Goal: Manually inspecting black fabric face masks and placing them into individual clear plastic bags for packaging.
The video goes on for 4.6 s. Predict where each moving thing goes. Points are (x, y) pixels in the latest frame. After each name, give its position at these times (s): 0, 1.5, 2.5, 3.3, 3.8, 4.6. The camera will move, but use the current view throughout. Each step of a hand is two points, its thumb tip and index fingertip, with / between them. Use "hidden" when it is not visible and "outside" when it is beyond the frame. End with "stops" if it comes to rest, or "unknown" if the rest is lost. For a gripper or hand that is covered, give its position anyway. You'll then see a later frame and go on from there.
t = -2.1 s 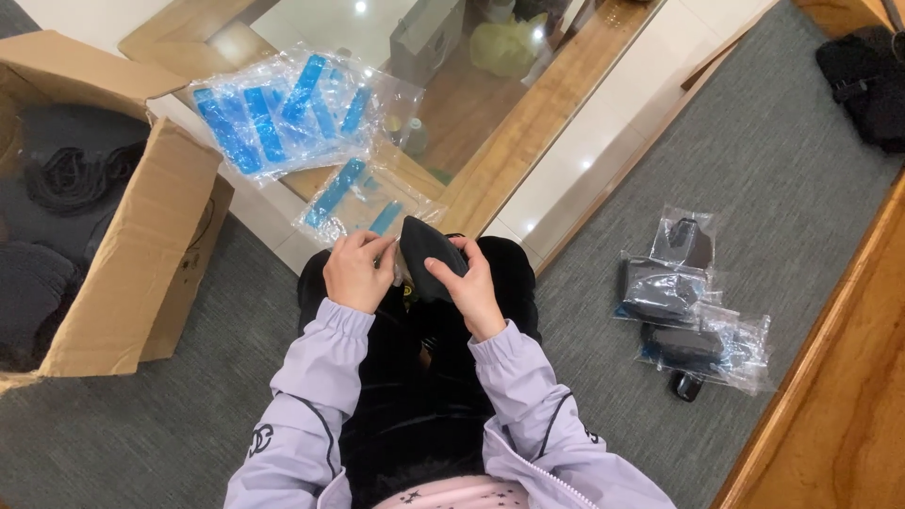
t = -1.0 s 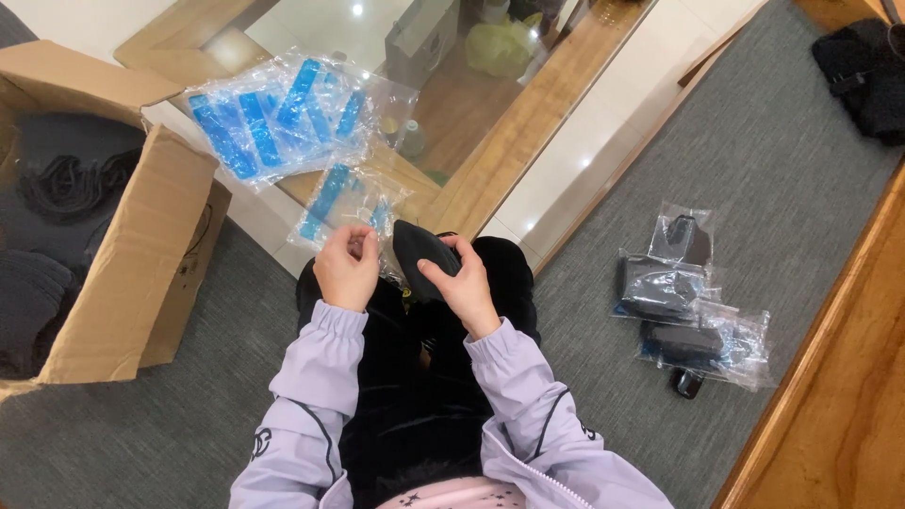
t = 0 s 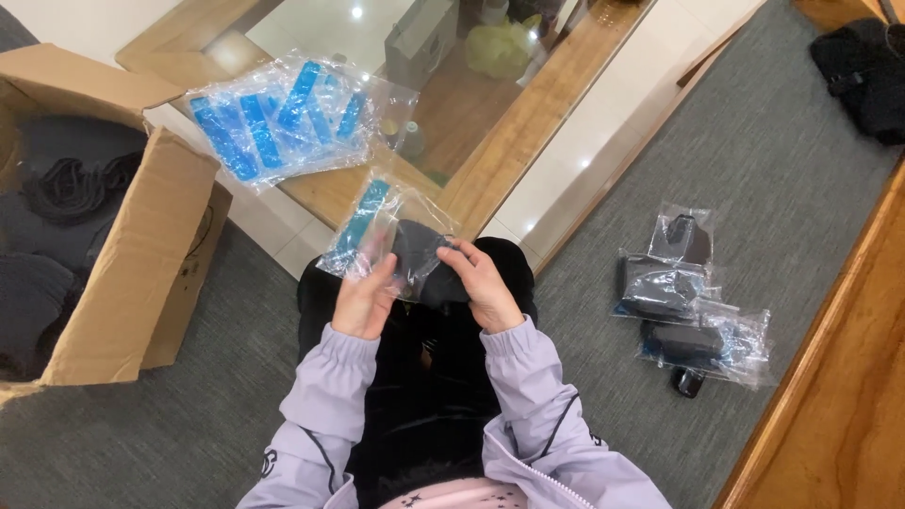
small stack of black face masks: (426, 260) (398, 260) (608, 280) (646, 351) stops
clear plastic bag with blue label: (385, 238) (391, 267) (603, 282) (645, 355) stops
thick stack of black face masks: (30, 307) (30, 307) (30, 307) (30, 307) (10, 309) (23, 317)
left hand: (394, 254)/(379, 227) (380, 268)/(384, 245) (340, 280)/(340, 266) (294, 274)/(289, 264) outside outside
right hand: (438, 248)/(440, 247) (417, 290)/(442, 237) (607, 287)/(643, 266) (583, 306)/(598, 286) (463, 310)/(459, 302) (460, 312)/(455, 304)

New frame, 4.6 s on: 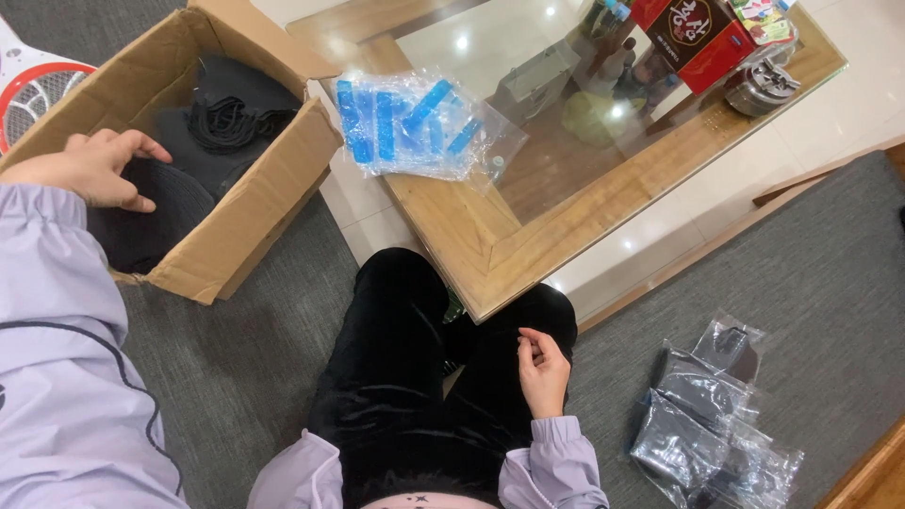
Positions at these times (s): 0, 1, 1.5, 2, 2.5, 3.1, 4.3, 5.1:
thick stack of black face masks: (153, 212) (461, 287) (487, 274) (490, 277) (498, 247) (470, 261) (439, 259) (447, 262)
left hand: (144, 208)/(158, 159) (452, 307)/(461, 273) (490, 290)/(507, 244) (488, 291)/(530, 251) (499, 314)/(488, 289) (481, 281)/(469, 258) (452, 276)/(439, 259) (460, 284)/(446, 263)
right hand: (524, 342)/(521, 333) (459, 303)/(489, 254) (481, 297)/(505, 269) (499, 305)/(511, 271) (510, 268)/(527, 247) (499, 267)/(531, 235) (557, 253)/(554, 251) (551, 256)/(561, 247)

